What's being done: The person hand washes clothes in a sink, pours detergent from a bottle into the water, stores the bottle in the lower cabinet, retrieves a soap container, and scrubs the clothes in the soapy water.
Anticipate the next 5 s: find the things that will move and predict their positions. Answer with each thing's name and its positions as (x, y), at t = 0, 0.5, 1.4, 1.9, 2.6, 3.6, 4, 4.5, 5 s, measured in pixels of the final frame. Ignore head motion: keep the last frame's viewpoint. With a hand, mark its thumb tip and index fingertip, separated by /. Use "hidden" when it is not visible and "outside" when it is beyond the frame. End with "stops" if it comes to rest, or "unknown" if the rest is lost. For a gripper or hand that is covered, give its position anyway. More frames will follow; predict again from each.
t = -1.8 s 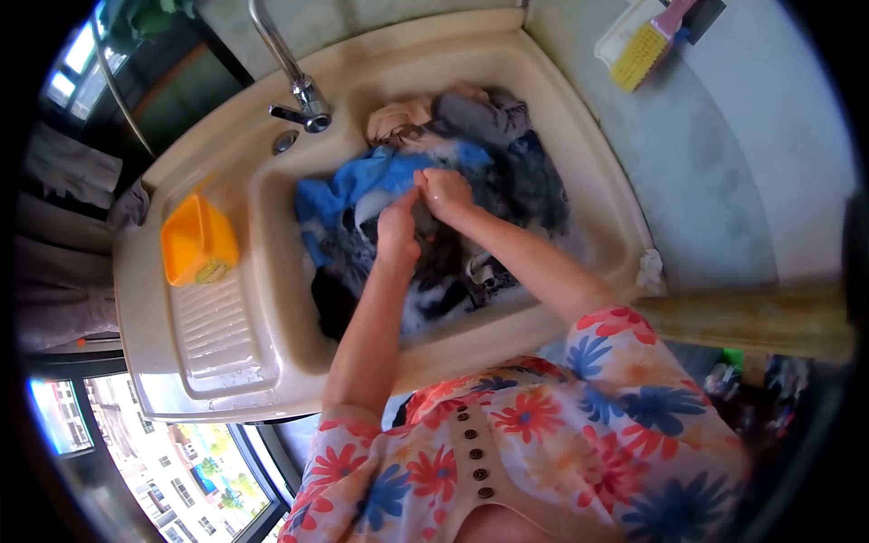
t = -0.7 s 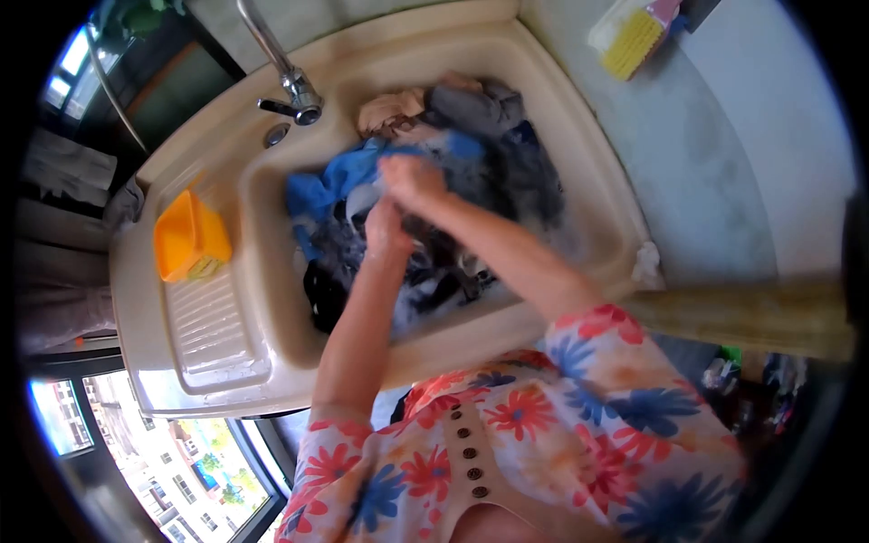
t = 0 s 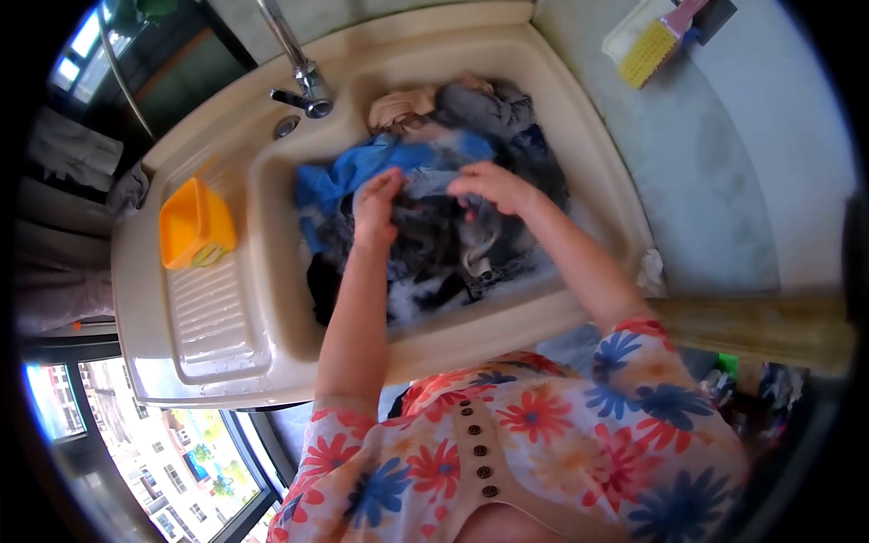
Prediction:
dark gray wet garment: (429, 214) (436, 235) (446, 217) (464, 215) (429, 209) (495, 219) (473, 228) (477, 207) (472, 218)
left hand: (398, 177)/(402, 172) (396, 185)/(411, 184) (416, 188)/(433, 193) (436, 194)/(440, 203) (370, 166)/(382, 174) (460, 230)/(458, 208) (435, 181)/(451, 193) (456, 213)/(454, 216) (441, 194)/(446, 202)
right hand: (451, 189)/(450, 194) (397, 178)/(406, 180) (395, 229)/(406, 228) (511, 210)/(509, 198) (480, 230)/(481, 225) (501, 183)/(501, 174) (443, 218)/(445, 210) (476, 148)/(480, 142) (492, 179)/(499, 182)

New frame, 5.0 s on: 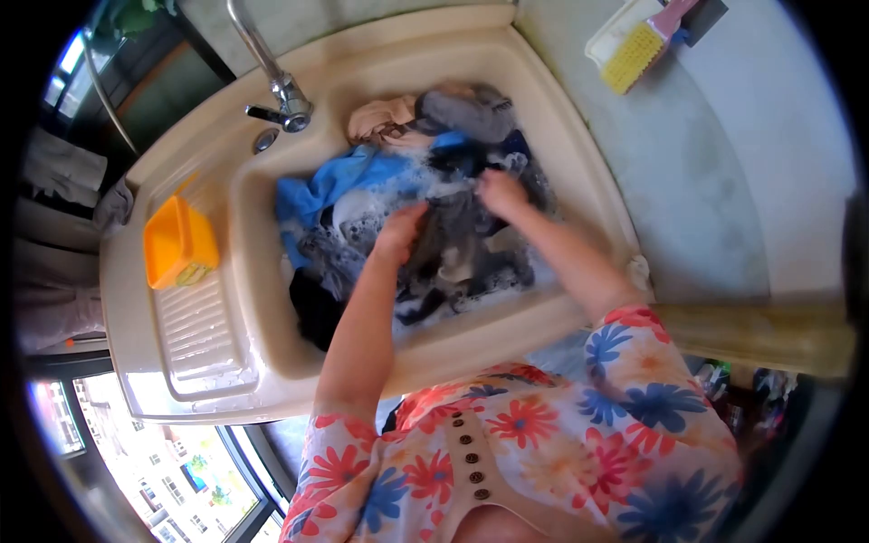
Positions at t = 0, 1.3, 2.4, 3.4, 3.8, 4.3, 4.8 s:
left hand: (422, 205)/(427, 212) (426, 197)/(432, 203) (425, 206)/(419, 211) (405, 200)/(407, 195) (412, 184)/(421, 188) (421, 189)/(427, 192) (434, 201)/(420, 204)
right hand: (474, 188)/(481, 190) (450, 188)/(459, 191) (461, 220)/(474, 206) (488, 194)/(488, 189) (474, 180)/(483, 184) (445, 210)/(457, 212) (489, 190)/(496, 189)

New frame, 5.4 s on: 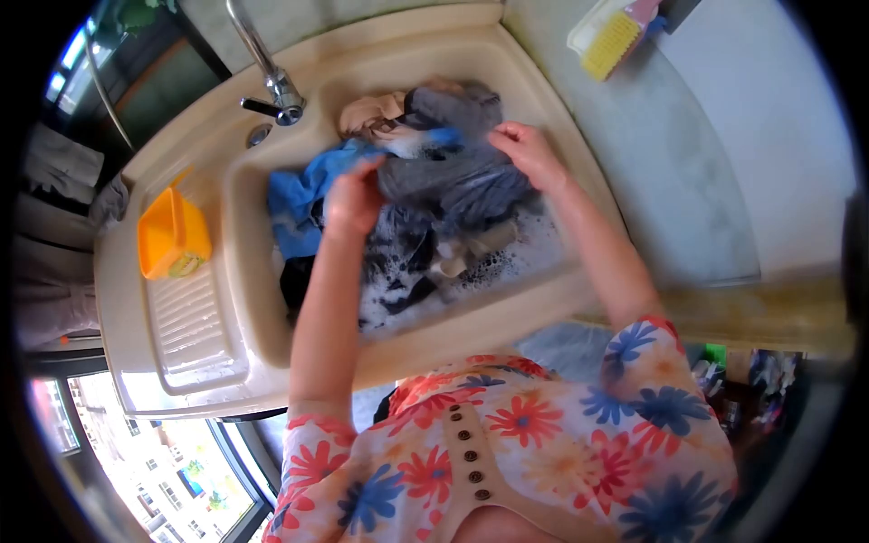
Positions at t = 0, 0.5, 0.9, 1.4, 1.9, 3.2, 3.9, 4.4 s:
dark gray wet garment: (448, 181) (424, 191) (442, 211) (423, 198) (420, 214) (407, 199) (418, 214) (429, 213)
left hand: (380, 152)/(390, 151) (324, 150)/(323, 151) (415, 190)/(416, 189) (378, 178)/(381, 174) (396, 187)/(405, 191) (366, 194)/(350, 168) (379, 186)/(384, 173) (373, 200)/(385, 198)
right hand: (489, 136)/(486, 140) (480, 144)/(482, 139) (476, 184)/(483, 184) (456, 177)/(463, 181) (431, 204)/(440, 201) (451, 185)/(472, 180) (446, 178)/(428, 165) (359, 242)/(362, 231)

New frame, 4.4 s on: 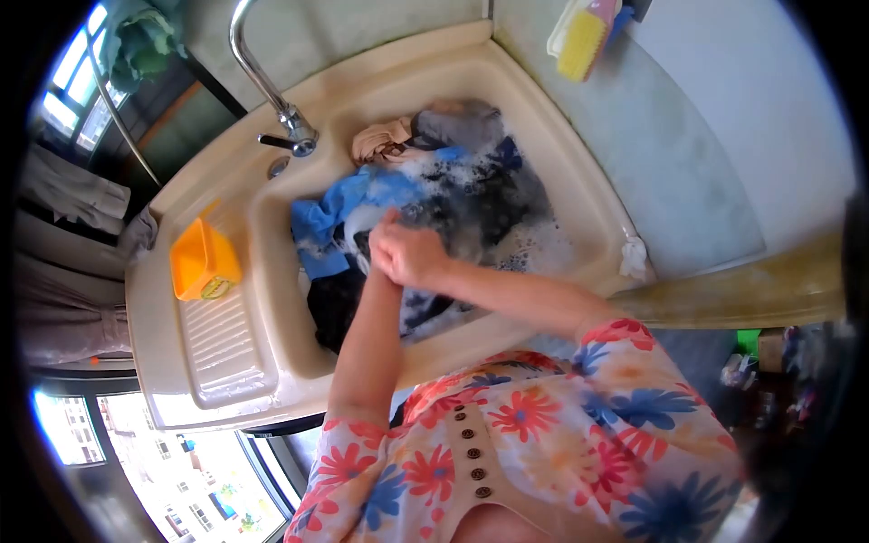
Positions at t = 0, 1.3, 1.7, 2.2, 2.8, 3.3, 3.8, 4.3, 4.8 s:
dark gray wet garment: (441, 228) (423, 230) (427, 255) (442, 244) (463, 129) (442, 218) (400, 240) (446, 231) (436, 225)
left hand: (389, 219)/(400, 217) (386, 221)/(381, 212) (415, 219)/(420, 219) (438, 231)/(441, 216) (398, 212)/(395, 202) (419, 258)/(424, 251) (384, 217)/(390, 212) (417, 230)/(409, 226) (398, 205)/(402, 206)
right hand: (377, 258)/(380, 249) (466, 202)/(464, 187) (396, 239)/(404, 238) (449, 242)/(435, 214) (492, 78)/(471, 57) (489, 232)/(482, 221) (395, 225)/(389, 209) (482, 210)/(475, 205) (462, 197)/(458, 186)

